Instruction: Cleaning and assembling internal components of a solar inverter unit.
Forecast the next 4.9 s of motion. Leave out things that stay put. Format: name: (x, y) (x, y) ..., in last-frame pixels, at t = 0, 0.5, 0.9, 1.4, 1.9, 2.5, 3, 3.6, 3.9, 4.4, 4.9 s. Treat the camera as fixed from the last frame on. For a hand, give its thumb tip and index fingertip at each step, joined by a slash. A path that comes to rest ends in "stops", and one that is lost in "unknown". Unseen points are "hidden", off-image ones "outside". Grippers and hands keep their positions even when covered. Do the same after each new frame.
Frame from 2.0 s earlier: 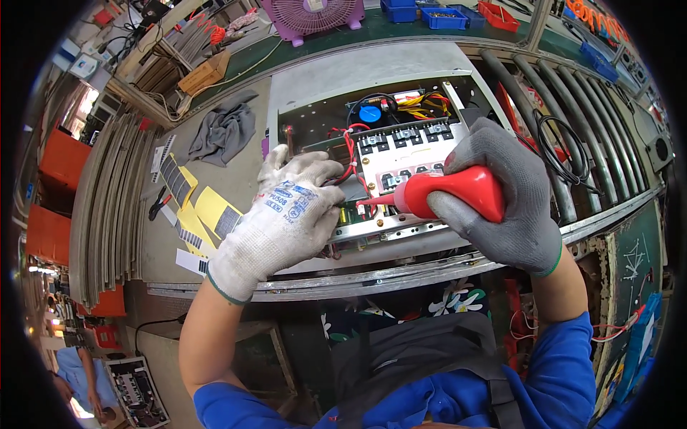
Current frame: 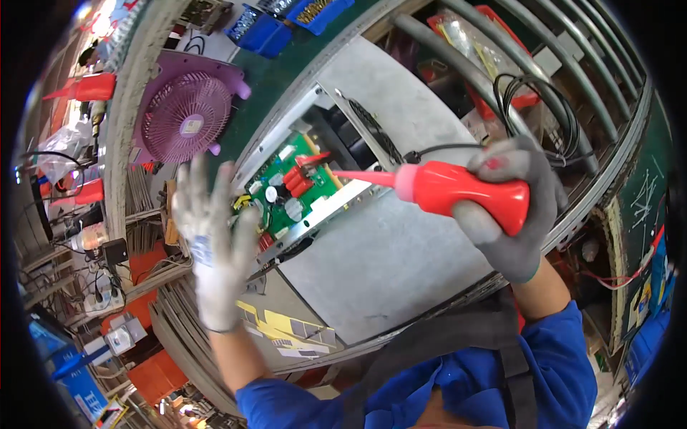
red squeeze bottle with nozzle: (451, 191) (381, 199) (379, 193) (396, 142) (357, 127) (343, 97) (297, 216) (253, 255) (247, 245) (252, 182) (230, 233)
open metal inverter unit with circuit boards: (306, 182) (306, 182) (306, 182) (306, 182) (306, 182) (306, 182) (306, 182) (306, 182) (306, 182) (293, 166) (300, 149)
left hand: (249, 217)/(226, 176) (347, 214)/(294, 161) (345, 211)/(295, 161) (344, 221)/(295, 162) (343, 237)/(300, 165) (353, 219)/(300, 161) (289, 275)/(245, 247) (291, 264)/(263, 260) (292, 263)/(262, 254) (229, 203)/(222, 187) (215, 163)/(223, 148)
right hand: (455, 200)/(488, 161) (367, 202)/(389, 183) (358, 193)/(383, 174) (385, 153)/(404, 118) (341, 138)/(360, 107) (339, 76)/(348, 65) (300, 218)/(317, 176) (263, 263)/(243, 252) (242, 254)/(242, 226) (230, 181)/(259, 149) (238, 231)/(220, 235)

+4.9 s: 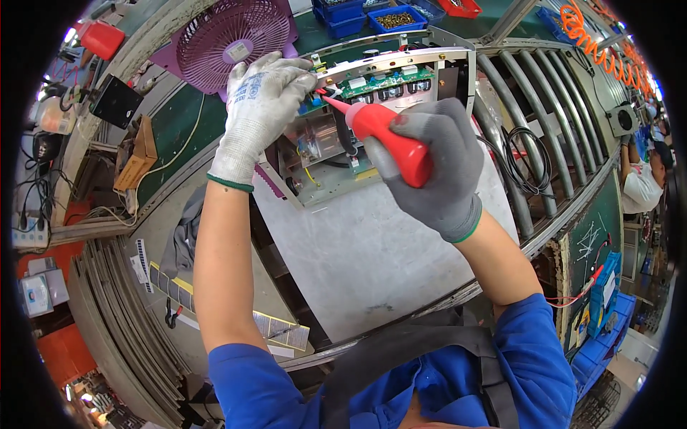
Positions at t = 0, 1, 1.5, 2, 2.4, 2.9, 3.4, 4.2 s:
red squeeze bottle with nozzle: (386, 135) (377, 139) (341, 135) (353, 129) (360, 122) (310, 132) (324, 147) (361, 143)
left hand: (306, 81)/(308, 76) (303, 81)/(298, 72) (304, 80)/(299, 70) (307, 77)/(306, 70) (304, 68)/(304, 65) (314, 62)/(306, 51) (306, 59)/(305, 49) (294, 60)/(298, 57)
right hand: (375, 142)/(399, 127) (370, 144)/(395, 126) (335, 141)/(355, 123) (348, 138)/(363, 117) (351, 127)/(372, 111) (305, 136)/(316, 120) (325, 147)/(330, 130) (353, 144)/(367, 132)

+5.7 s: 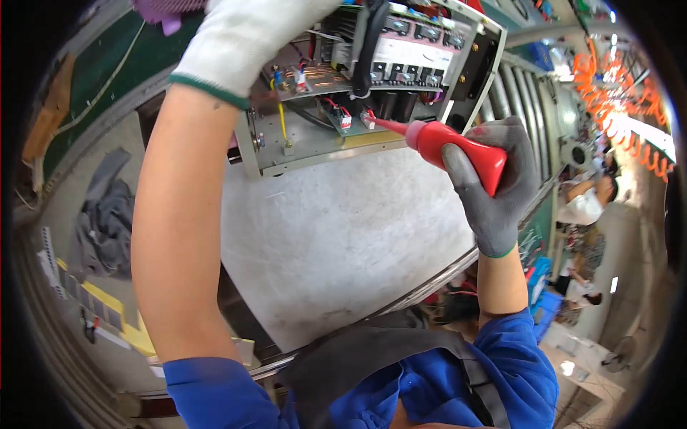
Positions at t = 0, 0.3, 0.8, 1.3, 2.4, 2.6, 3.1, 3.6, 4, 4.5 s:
red squeeze bottle with nozzle: (451, 149) (377, 140) (359, 148) (407, 156) (138, 281) (112, 291) (108, 286) stops
open metal inverter unit with circuit boards: (370, 80) (357, 69) (357, 68) (363, 70) (396, 190) (369, 168) (359, 155) (364, 268) (357, 288) (357, 288)
left hand: outside outside outside outside (149, 306)/(143, 298) (107, 250)/(85, 236) (217, 250)/(212, 233) (294, 373)/(272, 367) (308, 367)/(310, 354) (303, 355)/(296, 354)
right hand: (446, 147)/(472, 140) (369, 136)/(378, 123) (363, 136)/(370, 123) (395, 149)/(409, 144) (417, 317)/(421, 293) (518, 134)/(527, 101) (505, 133)/(515, 96) (421, 315)/(433, 307) (395, 352)/(396, 344) (351, 344)/(336, 342)

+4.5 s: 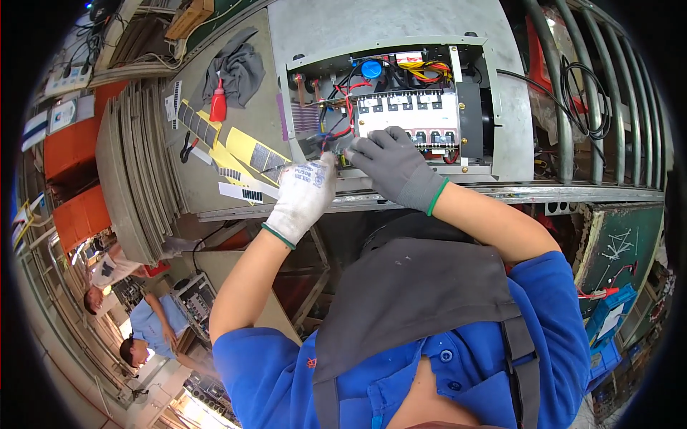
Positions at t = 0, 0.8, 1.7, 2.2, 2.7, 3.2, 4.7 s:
left hand: (327, 172)/(323, 168) (330, 165)/(325, 175) (329, 169)/(321, 168) (331, 169)/(328, 168) (335, 175)/(333, 178) (340, 176)/(340, 177) (336, 178)/(334, 180)
right hand: (369, 172)/(352, 154) (363, 183)/(347, 155) (362, 177)/(353, 158) (365, 185)/(342, 169) (366, 181)/(342, 172) (371, 182)/(344, 175) (378, 184)/(362, 173)

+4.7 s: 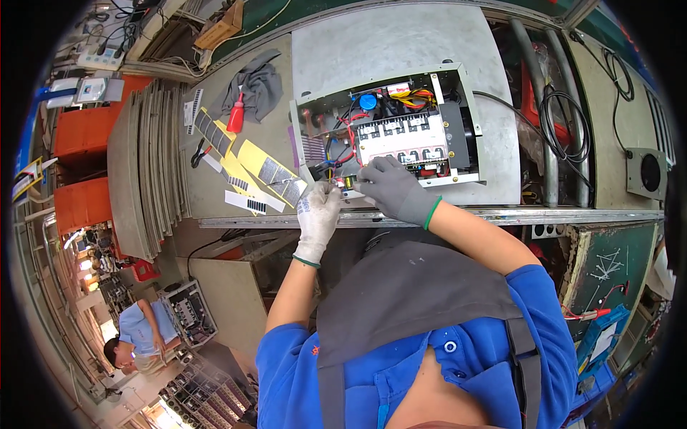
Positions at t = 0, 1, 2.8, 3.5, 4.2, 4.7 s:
red and black test lead with clips: (624, 289) (624, 289) (624, 289) (623, 292) (641, 287) (470, 265)
left hand: (336, 191)/(333, 194) (339, 195)/(334, 194) (297, 118)/(283, 102) (351, 221)/(348, 218) (447, 250)/(445, 230) (502, 272)/(512, 250)
right hand: (373, 198)/(359, 186) (368, 205)/(348, 193) (512, 225)/(527, 211) (615, 282)/(616, 286) (636, 287)/(633, 282) (503, 279)/(501, 271)

